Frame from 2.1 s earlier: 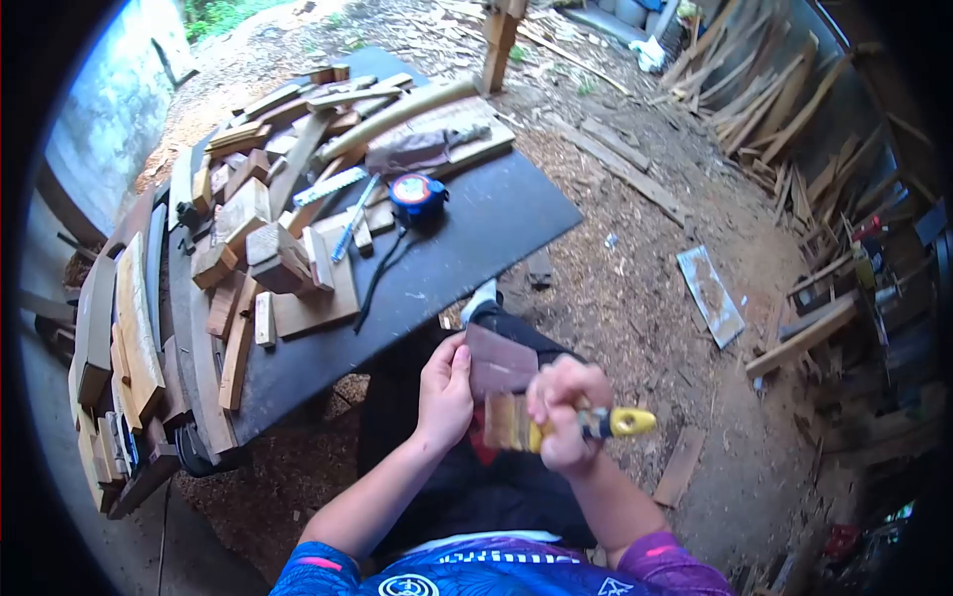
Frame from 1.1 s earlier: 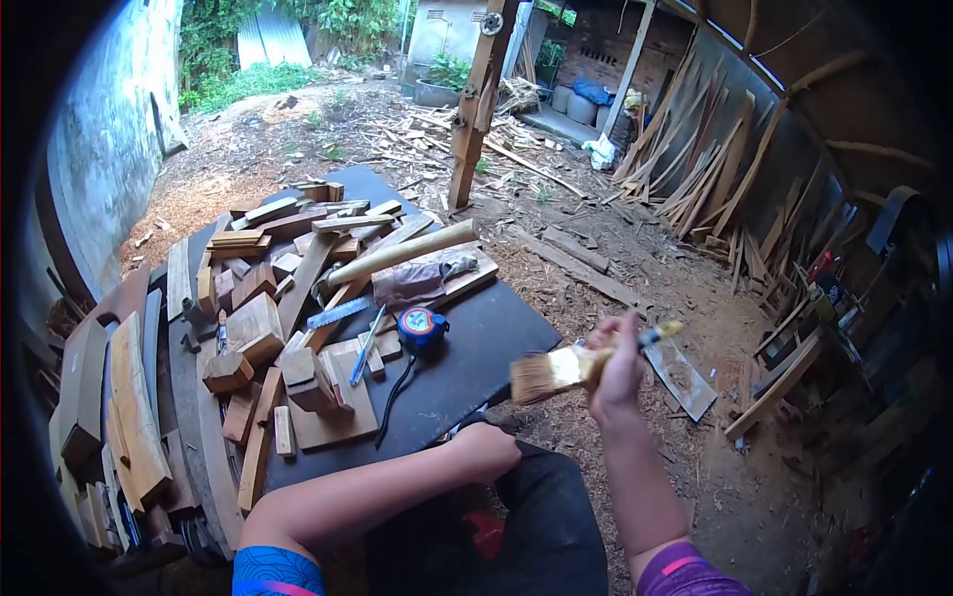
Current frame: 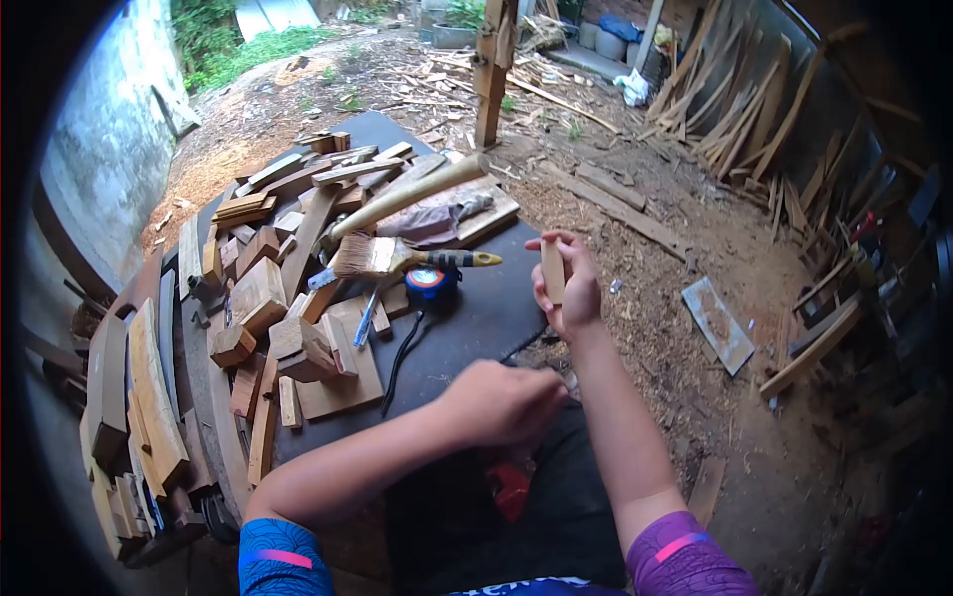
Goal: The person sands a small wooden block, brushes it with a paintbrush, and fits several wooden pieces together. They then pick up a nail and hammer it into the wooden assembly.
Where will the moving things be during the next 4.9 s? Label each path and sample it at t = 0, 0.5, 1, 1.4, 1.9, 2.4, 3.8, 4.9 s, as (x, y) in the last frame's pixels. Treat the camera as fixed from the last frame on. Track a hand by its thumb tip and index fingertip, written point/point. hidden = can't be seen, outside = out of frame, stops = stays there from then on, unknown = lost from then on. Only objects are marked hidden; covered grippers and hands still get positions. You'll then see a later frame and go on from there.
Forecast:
reddish-brown sandpaper: hidden (503, 327) (450, 249) (429, 237) (467, 251) stops
small flat wooden block: (552, 271) (556, 267) (542, 268) (539, 266) (535, 257) (530, 257) (327, 331) (327, 336)
small flat wooden block: (340, 344) (340, 344) (340, 344) (340, 344) hidden hidden (287, 352) (283, 357)
wooden post assembly with square base: (319, 365) (319, 365) (319, 365) (319, 365) (319, 365) (319, 365) (324, 379) (327, 384)
left hand: (555, 399)/(552, 393) (485, 291)/(483, 286) (417, 245)/(412, 238) (379, 262)/(364, 225) (357, 322)/(349, 320) (358, 325)/(360, 322) (291, 366)/(291, 324) (274, 369)/(281, 331)
right hand: (564, 245)/(548, 237) (566, 252)/(542, 236) (548, 256)/(527, 239) (542, 254)/(522, 238) (533, 255)/(515, 241) (532, 251)/(524, 235) (332, 354)/(320, 319) (332, 356)/(325, 324)

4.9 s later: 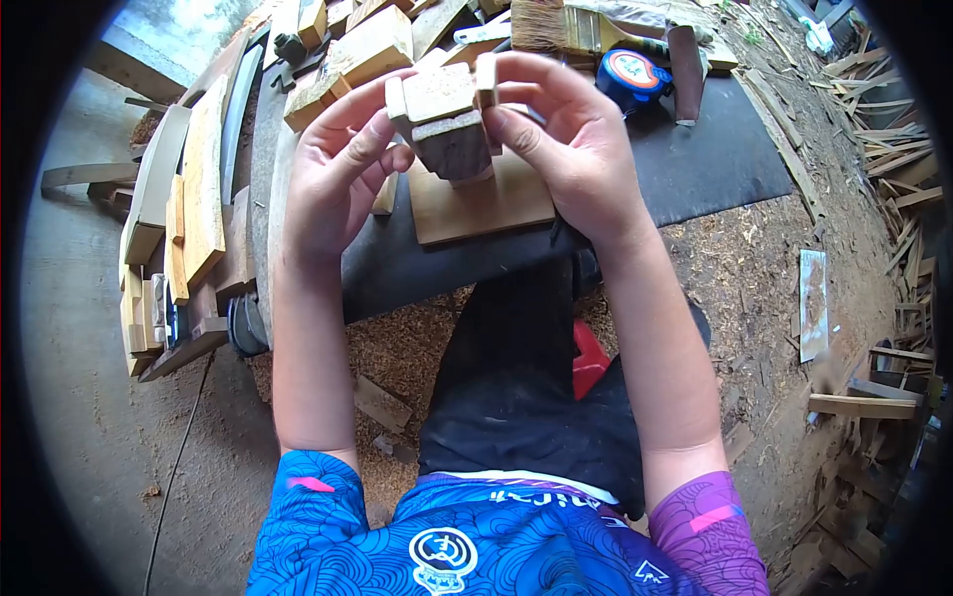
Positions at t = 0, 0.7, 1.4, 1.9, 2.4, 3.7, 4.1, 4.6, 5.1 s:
small flat wooden block: (487, 86) (483, 86) (464, 104) (467, 126) (471, 125) (486, 133) (493, 165) (490, 190) (457, 275)
small flat wooden block: (398, 104) (398, 109) (375, 113) (380, 114) (386, 108) (399, 150) (402, 171) (407, 173) (419, 199)
wooden post assembly with square base: (462, 156) (458, 149) (441, 159) (439, 165) (427, 170) (431, 196) (439, 184) (445, 193) (428, 282)
left hand: (378, 118)/(404, 74) (380, 117)/(398, 78) (368, 118)/(364, 92) (364, 141)/(393, 88) (372, 135)/(377, 108) (396, 198)/(400, 122) (403, 208)/(418, 127) (407, 197)/(430, 130) (390, 271)/(461, 182)
right hand: (488, 116)/(486, 71) (497, 117)/(479, 89) (479, 133)/(470, 87) (475, 162)/(476, 108) (476, 169)/(480, 104) (486, 175)/(475, 111) (493, 217)/(486, 143) (499, 206)/(490, 156) (485, 280)/(396, 188)

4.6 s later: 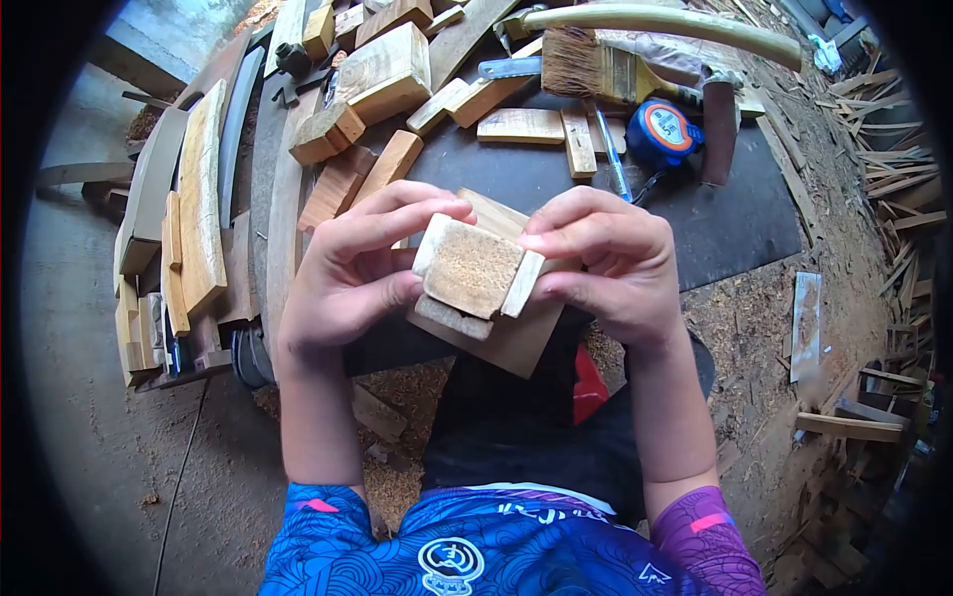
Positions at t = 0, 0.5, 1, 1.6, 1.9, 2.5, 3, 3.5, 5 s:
small flat wooden block: (523, 283) (502, 406) (500, 409) (527, 376) (524, 391) (677, 373) (684, 303) (689, 288) (687, 280)
small flat wooden block: (430, 246) (454, 284) (455, 324) (456, 361) (508, 274) (487, 249) hidden hidden (479, 233)
wooden post assembly with square base: (476, 286) (472, 393) (467, 424) (482, 402) (485, 397) (632, 385) (659, 339) (671, 325) (667, 321)
left hand: (434, 280)/(458, 202) (424, 373)/(493, 275) (426, 346)/(505, 284) (461, 332)/(515, 277) (486, 329)/(519, 277) (500, 282)/(517, 224) (652, 315)/(683, 257) (655, 319)/(689, 235) (649, 312)/(677, 237)
right hand: (529, 296)/(526, 249) (522, 397)/(445, 332) (517, 385)/(470, 311) (547, 357)/(534, 309) (539, 380)/(549, 322) (710, 354)/(717, 320) (709, 272)/(707, 251) (699, 263)/(697, 238) (697, 243)/(695, 233)

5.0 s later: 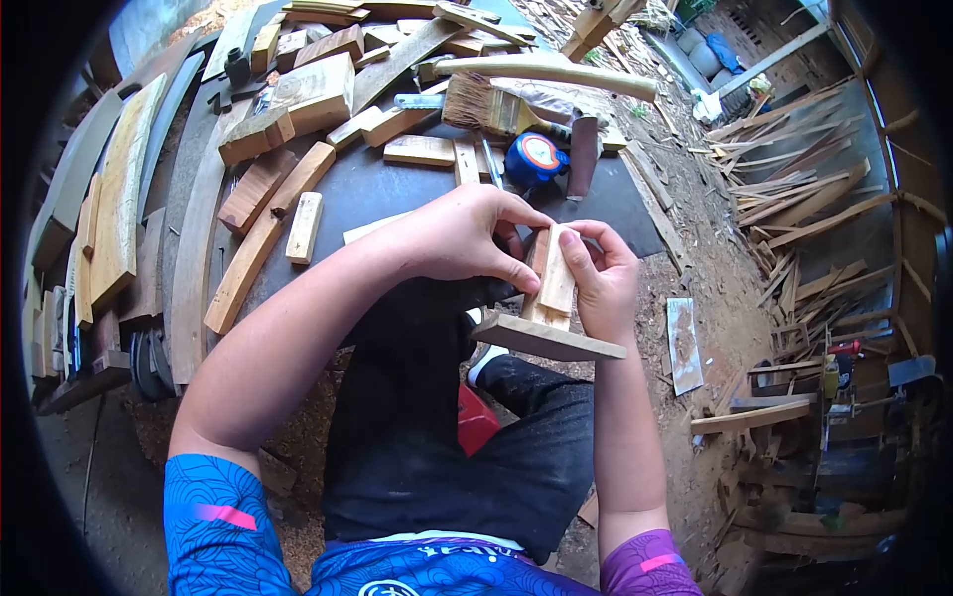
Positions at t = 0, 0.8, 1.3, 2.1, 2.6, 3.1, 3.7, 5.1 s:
left hand: (530, 292)/(548, 235) (538, 293)/(553, 235) (542, 287)/(556, 226) (542, 285)/(558, 225) (541, 280)/(552, 223) (534, 276)/(549, 215) (196, 226)/(195, 212) (228, 211)/(228, 198)
right hand: (566, 236)/(563, 232) (563, 233)/(556, 229) (552, 254)/(565, 237) (555, 251)/(566, 244) (551, 246)/(560, 234) (555, 244)/(563, 235) (556, 243)/(564, 236) (556, 234)/(560, 228)

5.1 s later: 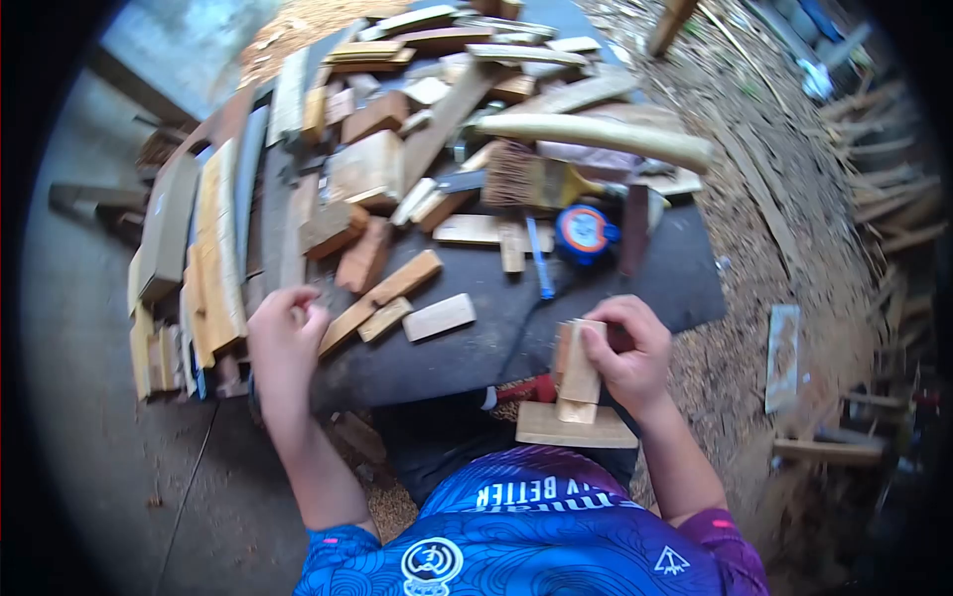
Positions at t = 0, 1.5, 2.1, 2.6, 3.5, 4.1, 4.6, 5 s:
small flat wooden block: (584, 362) (584, 367) (584, 371) (545, 334) (538, 321) stops
wooden post assembly with square base: (575, 393) (582, 399) (587, 401) (555, 367) (547, 359) (538, 359) (533, 358) (530, 358)
small metal nail: hidden (574, 321) hidden hidden (516, 276) (482, 280) (495, 290) (487, 292)
left hand: (308, 309)/(307, 294) (568, 341)/(574, 319) (576, 333)/(576, 322) (534, 292)/(528, 280) (512, 284)/(510, 270) (494, 285)/(483, 260) (485, 297)/(478, 284) (476, 303)/(467, 293)
right hand: (585, 328)/(593, 319) (586, 332)/(591, 324) (583, 315)/(585, 312) (538, 280)/(541, 277) (548, 366)/(531, 287) stops

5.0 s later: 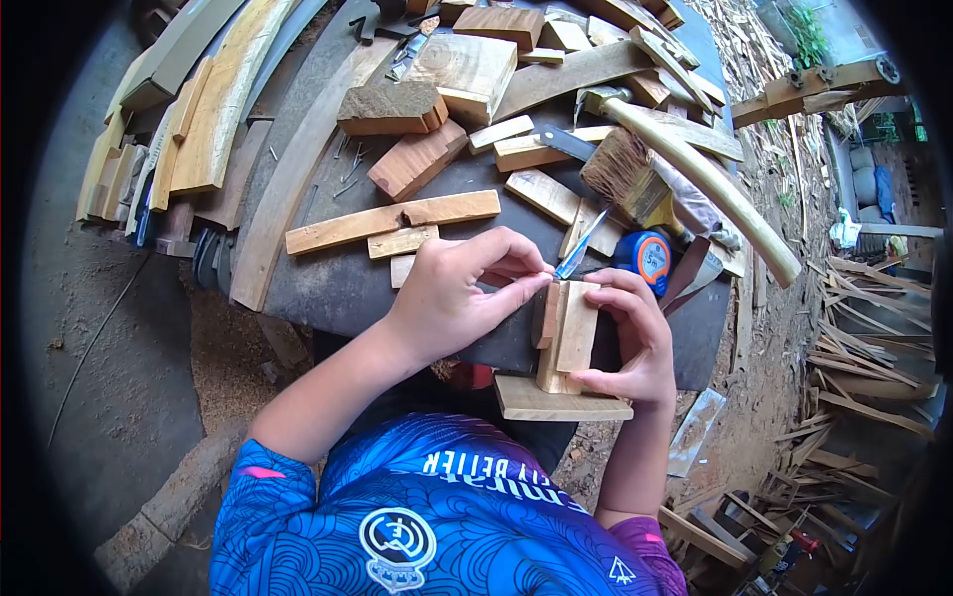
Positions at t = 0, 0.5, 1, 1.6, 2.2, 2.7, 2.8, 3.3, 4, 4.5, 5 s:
small flat wooden block: (578, 328) (575, 328) (579, 339) (588, 345) (583, 344) stops
wooden post assembly with square base: (558, 362) (562, 363) (574, 376) (580, 382) (577, 380) stops
small metal nail: (555, 277) (557, 284) (598, 299) hidden hidden hidden hidden hidden (588, 287) stops
claw hammer with wooden handle: (697, 168) (697, 168) (697, 168) (697, 168) (697, 168) (697, 168) (697, 168) (697, 168) (734, 112) (668, 358) (676, 359)
left hand: (537, 282)/(533, 267) (540, 299)/(540, 283) (577, 312)/(592, 297) (582, 306)/(602, 291) (581, 307)/(597, 293) (578, 309)/(599, 294) (579, 310)/(599, 297) (576, 314)/(606, 305) (577, 306)/(603, 265) stops
right hand: (570, 379)/(590, 295) (569, 378)/(587, 296) (573, 379)/(592, 306) (579, 382)/(602, 308) (575, 384)/(596, 309) (578, 384)/(599, 309) (579, 385)/(597, 308) (683, 336)/(723, 275) (741, 140)/(746, 145) (671, 415)/(696, 355) (674, 407)/(705, 344)

